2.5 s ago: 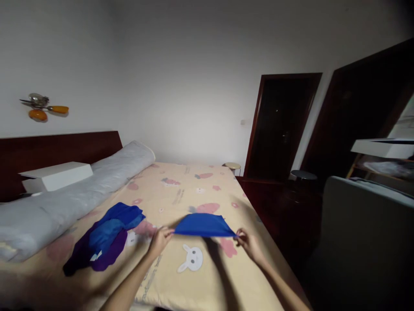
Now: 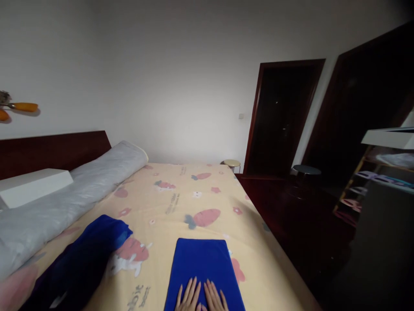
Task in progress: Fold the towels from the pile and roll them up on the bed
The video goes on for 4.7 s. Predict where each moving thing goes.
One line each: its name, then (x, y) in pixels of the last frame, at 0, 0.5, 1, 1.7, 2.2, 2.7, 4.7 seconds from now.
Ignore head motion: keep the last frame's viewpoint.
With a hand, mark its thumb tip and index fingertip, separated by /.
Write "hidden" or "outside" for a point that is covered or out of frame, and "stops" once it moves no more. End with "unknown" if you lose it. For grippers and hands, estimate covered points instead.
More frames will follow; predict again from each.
royal blue towel: (202, 276) (202, 276) (202, 276) (202, 276) (202, 276) (202, 276) (203, 286)
left hand: (193, 301)/(199, 282) (201, 280)/(204, 261) (177, 273)/(177, 256) (186, 252)/(184, 240) outside/(196, 301) outside outside
right hand: (207, 298)/(204, 279) (209, 281)/(208, 264) (230, 278)/(236, 261) (219, 256)/(222, 243) outside/(205, 297) outside unknown

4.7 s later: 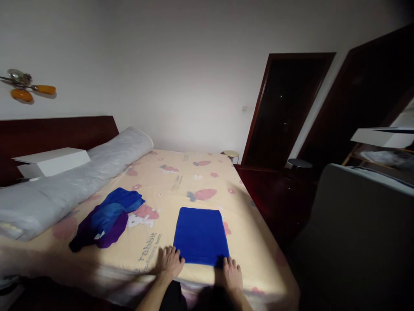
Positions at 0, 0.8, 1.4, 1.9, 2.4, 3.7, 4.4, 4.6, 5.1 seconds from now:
left hand: (182, 257)/(180, 252) (189, 275)/(194, 258) (181, 266)/(185, 256) (191, 269)/(197, 257) (172, 267)/(184, 257) (186, 252)/(190, 239) (189, 250)/(193, 244) (192, 249)/(195, 242) (192, 250)/(195, 238)

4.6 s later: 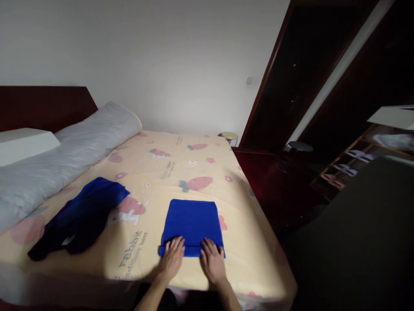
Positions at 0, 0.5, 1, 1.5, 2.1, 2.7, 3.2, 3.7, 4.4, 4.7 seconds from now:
royal blue towel: (193, 227) (192, 227) (193, 228) (193, 228) (191, 243) (191, 237) stops
left hand: (181, 250)/(185, 241) (182, 250)/(185, 237) (187, 264)/(192, 249) (165, 256)/(179, 246) (158, 271)/(170, 266) (182, 264)/(191, 250) (183, 260)/(190, 250) (181, 258)/(186, 249) (168, 247)/(170, 234) (184, 250)/(189, 237)
right hand: (203, 253)/(201, 243) (206, 252)/(205, 241) (201, 264)/(198, 248) (216, 258)/(213, 248) (222, 271)/(216, 268) (193, 266)/(190, 252) (194, 263)/(192, 250) (194, 259)/(192, 247) (214, 248)/(214, 238) (195, 251)/(193, 240)

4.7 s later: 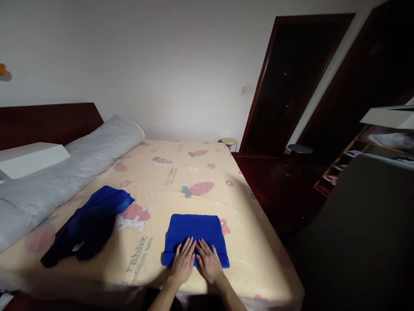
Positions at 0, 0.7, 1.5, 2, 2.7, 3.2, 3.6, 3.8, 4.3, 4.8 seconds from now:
left hand: (189, 253)/(193, 240) (182, 269)/(191, 257) (170, 255)/(175, 252) (178, 256)/(181, 244) (169, 247)/(172, 241) (165, 240)/(166, 229) (174, 238)/(178, 228) (171, 233)/(173, 224) (148, 231)/(149, 223) (180, 265)/(196, 253)
right hand: (199, 254)/(197, 243) (212, 272)/(205, 258) (219, 260)/(213, 252) (211, 254)/(208, 245) (215, 246)/(214, 238) (217, 241)/(216, 233) (214, 240)/(213, 231) (217, 238)/(215, 228) (229, 243)/(225, 231) (208, 265)/(200, 254)

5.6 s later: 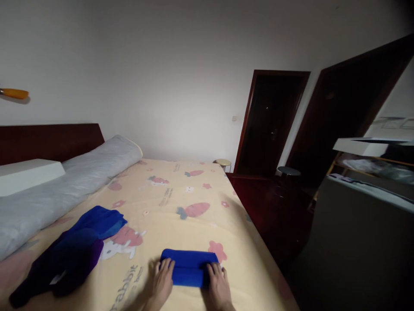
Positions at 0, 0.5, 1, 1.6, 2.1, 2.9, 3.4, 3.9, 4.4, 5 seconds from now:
royal blue towel: (190, 268) (190, 267) (190, 268) (189, 274) (188, 266) (187, 265) (202, 260) (213, 275) (254, 260) (254, 254)
left hand: (166, 279)/(175, 263) (160, 283)/(167, 264) (162, 286)/(174, 263) (155, 275)/(161, 268) (173, 277)/(179, 260) (163, 273)/(170, 256) unknown
right hand: (207, 283)/(202, 268) (217, 290)/(214, 271) (212, 288)/(208, 271) (220, 277)/(217, 263) (199, 278)/(197, 262) (213, 272)/(204, 256) (201, 241)/(199, 230) (219, 249)/(216, 242) (259, 230)/(252, 227) (270, 265)/(259, 259)

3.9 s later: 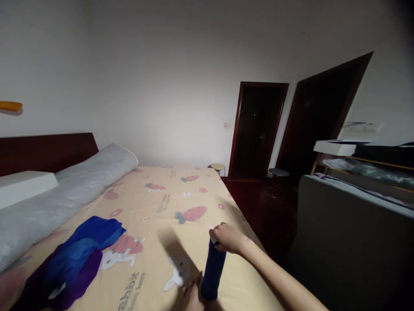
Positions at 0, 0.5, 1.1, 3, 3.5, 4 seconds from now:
royal blue towel: (213, 269) (250, 254) (250, 250) stops
purple towel: (71, 285) (71, 285) (71, 285) (74, 237) (140, 201) (191, 278)
right hand: (218, 245)/(215, 240) (253, 227)/(247, 224) (265, 260)/(255, 255) unknown

